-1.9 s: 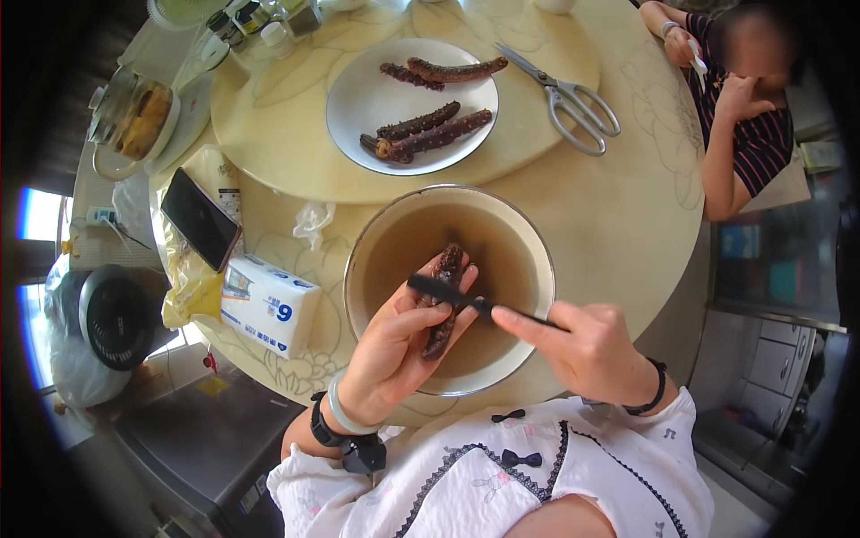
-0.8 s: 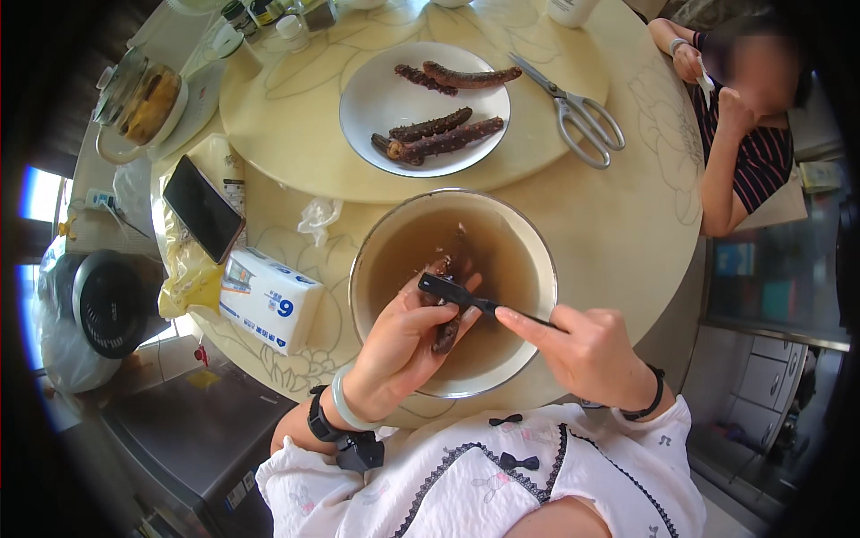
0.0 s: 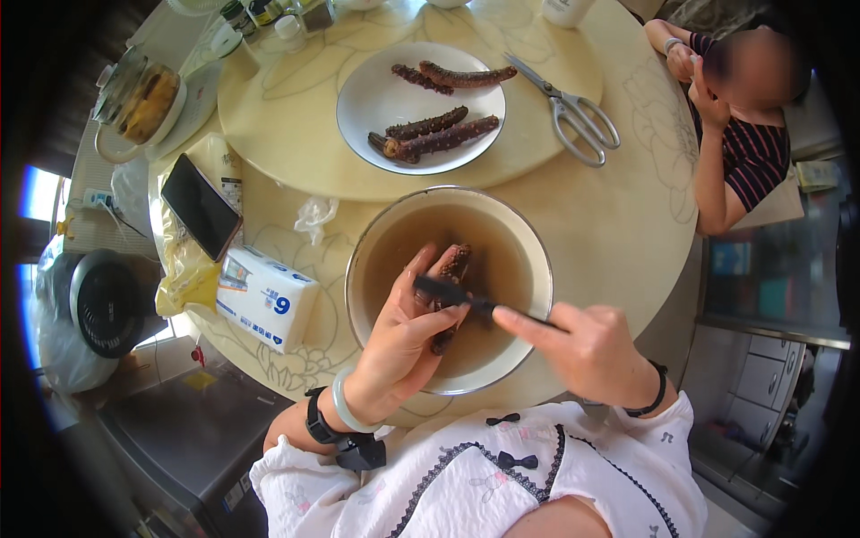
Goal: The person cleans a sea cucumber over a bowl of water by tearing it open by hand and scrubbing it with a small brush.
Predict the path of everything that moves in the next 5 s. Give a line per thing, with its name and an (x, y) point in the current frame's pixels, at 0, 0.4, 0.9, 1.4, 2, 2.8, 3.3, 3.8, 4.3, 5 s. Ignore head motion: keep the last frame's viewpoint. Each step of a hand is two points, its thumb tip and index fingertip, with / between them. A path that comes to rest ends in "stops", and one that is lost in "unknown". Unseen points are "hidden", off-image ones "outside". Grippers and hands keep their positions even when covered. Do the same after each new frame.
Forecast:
dark spiky sea cucumber: (449, 299) (443, 296) (442, 298) (442, 297) (433, 299) (432, 300) (432, 303) (432, 297) stops
small black brush: (486, 307) (510, 254) (495, 300) (510, 252) (512, 271) (500, 270) (497, 273) (492, 299) (518, 260) (507, 278)
left hand: (457, 312)/(434, 243) (445, 298)/(434, 246) (431, 302)/(444, 249) (430, 297)/(447, 251) (433, 297)/(459, 259) (429, 297)/(441, 248) (435, 304)/(446, 251) (424, 291)/(443, 250) (419, 304)/(440, 249) (411, 310)/(441, 252)
right hand: (551, 326)/(504, 300) (559, 289)/(521, 258) (554, 318)/(512, 290) (559, 289)/(518, 254) (562, 304)/(526, 274) (550, 309)/(508, 276) (553, 304)/(508, 274) (550, 318)/(510, 288) (564, 295)/(526, 260) (555, 324)/(517, 292)

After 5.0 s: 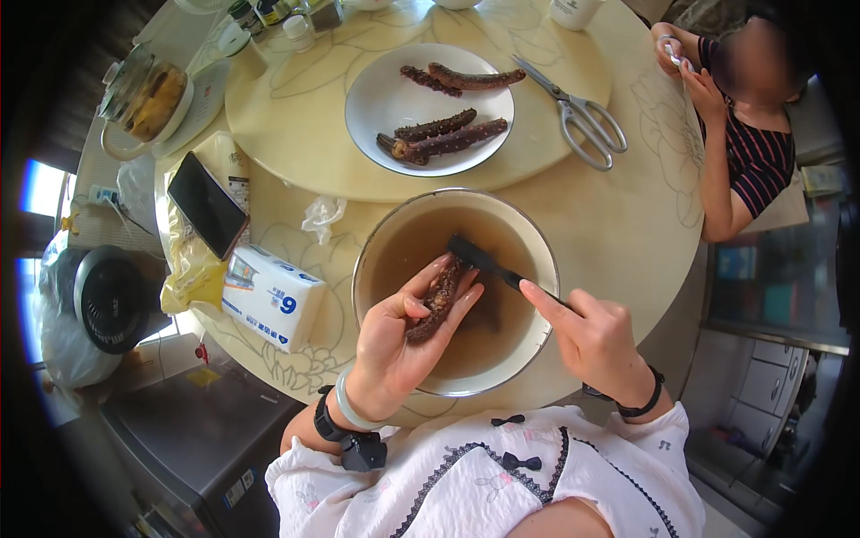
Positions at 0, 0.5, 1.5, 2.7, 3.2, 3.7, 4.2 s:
dark spiky sea cucumber: (438, 296) (441, 286) (443, 284) (438, 285) (439, 284) (440, 288) (431, 258)
small black brush: (515, 280) (530, 257) (528, 264) (530, 264) (502, 319) (522, 274) (546, 267)
left hand: (418, 310)/(449, 253) (428, 305)/(442, 244) (425, 289)/(444, 241) (404, 269)/(442, 245) (406, 270)/(443, 246) (408, 272)/(447, 248) (434, 298)/(424, 230)
right hand: (561, 326)/(524, 293) (575, 296)/(540, 260) (572, 304)/(535, 269) (573, 310)/(538, 272) (560, 343)/(516, 315) (568, 316)/(528, 284) (580, 289)/(571, 269)

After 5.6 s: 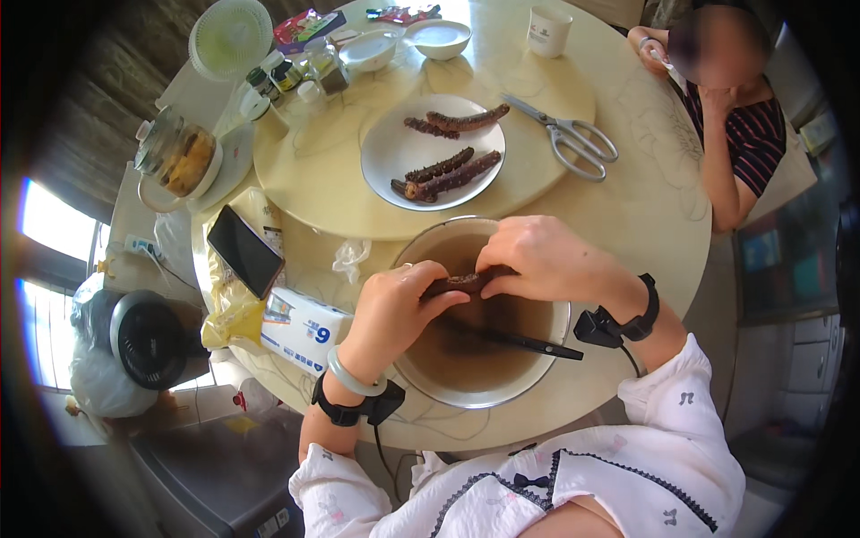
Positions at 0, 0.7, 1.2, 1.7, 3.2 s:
dark spiky sea cucumber: (464, 284) (456, 294) (469, 296) (473, 299) (466, 278)
left hand: (462, 288)/(446, 275) (455, 306)/(442, 288) (453, 307)/(455, 281) (461, 324)/(473, 300) (452, 303)/(467, 268)
right hand: (489, 287)/(488, 267) (475, 279)/(482, 272) (476, 279)/(481, 277) (471, 271)/(473, 290) (496, 259)/(480, 241)

